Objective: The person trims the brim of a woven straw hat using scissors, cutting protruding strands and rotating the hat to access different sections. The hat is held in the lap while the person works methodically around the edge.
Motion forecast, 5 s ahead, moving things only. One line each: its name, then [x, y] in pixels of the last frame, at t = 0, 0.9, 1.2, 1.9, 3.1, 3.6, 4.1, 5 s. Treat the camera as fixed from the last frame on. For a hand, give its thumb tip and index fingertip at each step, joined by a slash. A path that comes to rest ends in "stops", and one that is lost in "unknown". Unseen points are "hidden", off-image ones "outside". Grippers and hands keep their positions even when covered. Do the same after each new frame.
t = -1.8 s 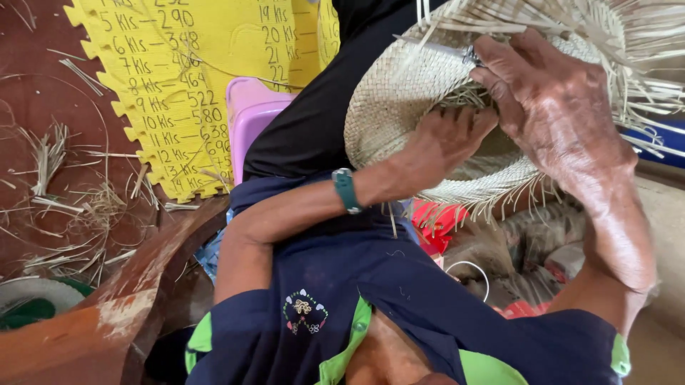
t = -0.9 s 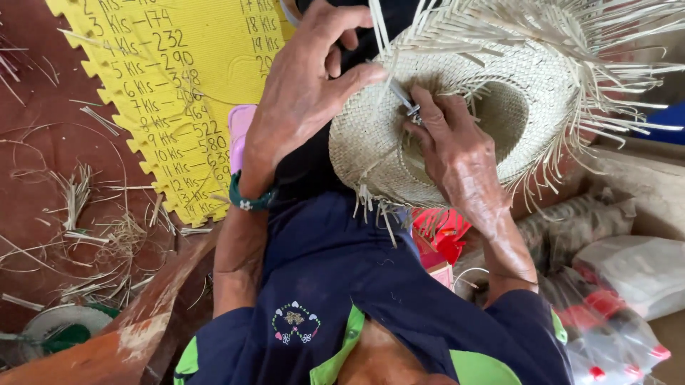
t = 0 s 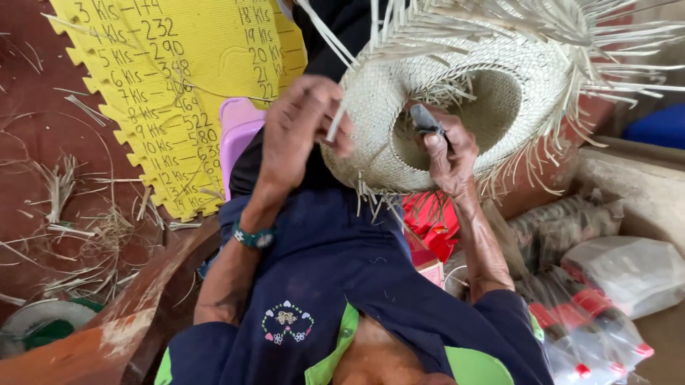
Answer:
woven straw hat: [455, 98] [455, 110] [459, 119] [462, 112] [441, 121] [442, 118] [424, 120] [411, 114]
black and silver utility knife: [430, 126] [433, 165] [644, 194] [649, 75] [610, 132] [615, 120] outside [434, 127]
left hand: [325, 89]/[341, 91] [383, 78]/[369, 71] [354, 94]/[360, 63] [369, 78]/[366, 59] [306, 135]/[319, 138] [327, 120]/[354, 126] [322, 130]/[344, 135] [329, 131]/[349, 133]
right hand: [433, 134]/[422, 113] [431, 165]/[418, 149] outside [600, 84]/[614, 91] [589, 107]/[613, 98] [592, 104]/[613, 85] [624, 236]/[619, 215] [405, 108]/[396, 112]

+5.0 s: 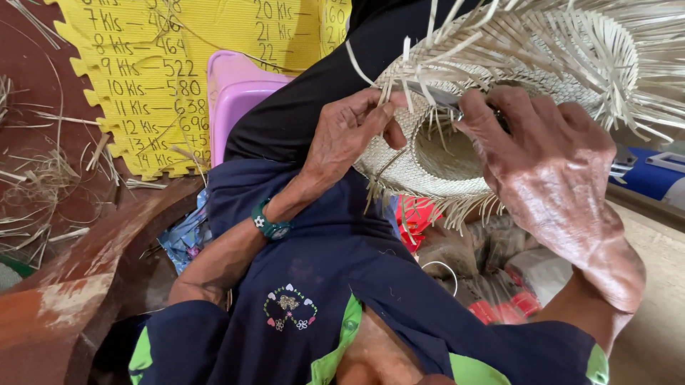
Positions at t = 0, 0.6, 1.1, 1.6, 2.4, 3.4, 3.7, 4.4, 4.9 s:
black and silver utility knife: [508, 123] [503, 123] [500, 123] [484, 117] [514, 127] [506, 115] [494, 103] [487, 102] [487, 102]
left hand: [398, 106]/[411, 113] [397, 114]/[407, 121] [398, 113]/[408, 122] [394, 112]/[397, 141] [397, 130]/[400, 143] [398, 129]/[402, 144] [397, 125]/[401, 139] [403, 170]/[413, 172] [448, 193]/[454, 174]
right hand: [480, 98]/[471, 100] [518, 114]/[465, 99] [511, 104]/[468, 96] [473, 87]/[450, 87] [481, 99]/[476, 103] [495, 99]/[462, 90] [480, 79]/[459, 85] [467, 87]/[440, 76] [461, 92]/[443, 77]

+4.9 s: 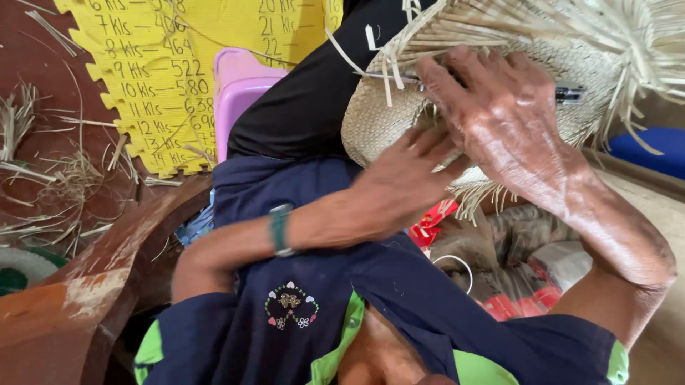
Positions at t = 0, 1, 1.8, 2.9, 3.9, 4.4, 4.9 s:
woven straw hat: [487, 94] [485, 88] [483, 86] [487, 87] [490, 90] [492, 89] [497, 84]
black and silver utility knife: [476, 86] [485, 85] [497, 79] [496, 80] [495, 79] [500, 103] [562, 135]
left hand: [444, 185]/[450, 165] [370, 116]/[368, 116] [358, 121]/[374, 112] [393, 117]/[416, 111] [425, 177]/[444, 166] [395, 75]/[391, 29] [411, 49]/[402, 30]
right hand: [448, 75]/[426, 60] [468, 73]/[455, 81] [467, 93]/[442, 77] [461, 79]/[438, 68] [460, 76]/[440, 71] [454, 90]/[435, 77] [539, 80]/[563, 108]

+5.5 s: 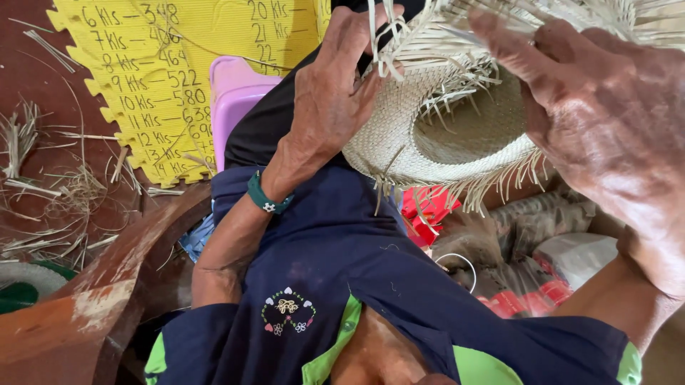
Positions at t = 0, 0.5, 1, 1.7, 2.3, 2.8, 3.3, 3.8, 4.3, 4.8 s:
woven straw hat: [484, 86] [489, 89] [489, 86] [498, 91] [499, 90] [513, 75] [538, 72] [515, 78] [504, 83] [506, 83]
black and silver utility knife: [557, 64] [564, 55] [565, 54] [558, 44] [573, 41] [583, 34] [595, 55] [582, 63] [578, 56] [581, 52]
left hand: [392, 62]/[394, 10] [398, 65]/[391, 27] [405, 59]/[400, 17] [440, 48]/outside [397, 52]/[408, 27] [440, 24]/[435, 19] [481, 10]/[457, 21] [445, 60]/[461, 58] [301, 235]/[301, 218] [466, 140]/[494, 129]
right hand: [535, 67]/[476, 9] [549, 54]/[457, 26] [546, 57]/[459, 29] [530, 34]/[464, 19] [545, 55]/[455, 14] [524, 36]/[465, 17] [523, 35]/[475, 16] [503, 50]/[498, 55] [524, 46]/[454, 34] [516, 47]/[462, 32]

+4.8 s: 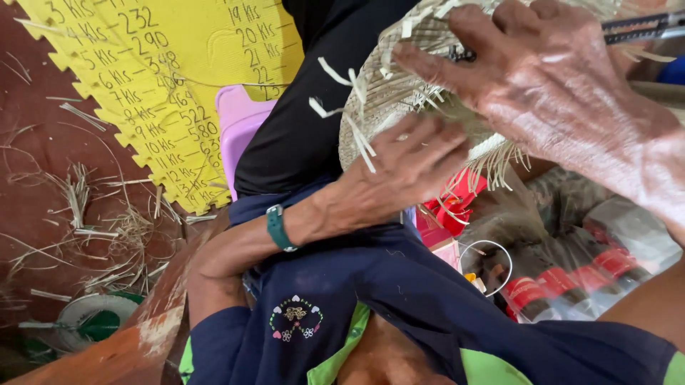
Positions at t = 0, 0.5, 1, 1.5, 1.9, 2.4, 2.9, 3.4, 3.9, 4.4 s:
woven straw hat: [469, 86] [469, 82] [467, 83] [461, 82] [460, 79] [458, 79] [456, 78] [453, 80] [452, 82] [449, 86]
black and silver utility knife: [541, 41] [538, 52] [536, 54] [543, 63] [544, 57] [530, 64] [526, 65] [520, 64] [512, 77] [513, 75]
left hand: [442, 147]/[465, 133] [354, 67]/[346, 53] [369, 63]/[364, 44] [356, 63]/[362, 59] [344, 74]/[349, 68] [353, 85]/[346, 80] [357, 89]/[349, 80] [363, 99]/[352, 93] [350, 100]/[342, 98] [236, 103]/[236, 116]
right hand: [472, 46]/[409, 45] [458, 40]/[411, 41] [465, 41]/[416, 40] [519, 58]/[450, 47] [497, 66]/[432, 43] [490, 68]/[440, 54] [477, 67]/[435, 57] [454, 41]/[441, 51] [426, 58]/[432, 61] [455, 58]/[437, 55]

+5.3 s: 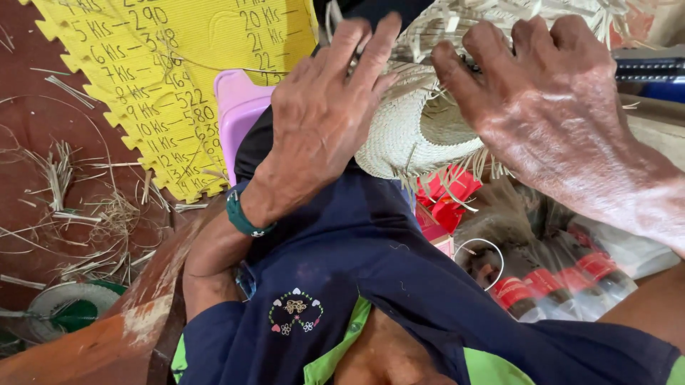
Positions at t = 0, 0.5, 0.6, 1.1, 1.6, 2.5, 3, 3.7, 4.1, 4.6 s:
woven straw hat: [482, 79] [482, 75] [482, 74] [479, 74] [476, 73] [476, 73] [472, 75] stops
black and silver utility knife: [546, 64] [548, 76] [547, 82] [544, 81] [534, 81] [529, 79] [534, 91] [511, 86] [516, 85] [515, 81]
left hand: [396, 67]/[394, 20] [373, 70]/[366, 79] [373, 74]/[368, 79] [375, 82]/[375, 80] [352, 82]/[372, 73] [368, 84]/[368, 84] [352, 81]/[356, 74] [363, 90]/[363, 85] [363, 92]/[361, 90] [355, 84]/[349, 92]
right hand: [481, 45]/[458, 38] [487, 52]/[454, 49] [476, 62]/[451, 52] [483, 61]/[452, 58] [460, 60]/[446, 64] [457, 61]/[442, 61] [472, 74]/[437, 63] [435, 71]/[419, 66] [448, 70]/[429, 67] [457, 70]/[426, 68]

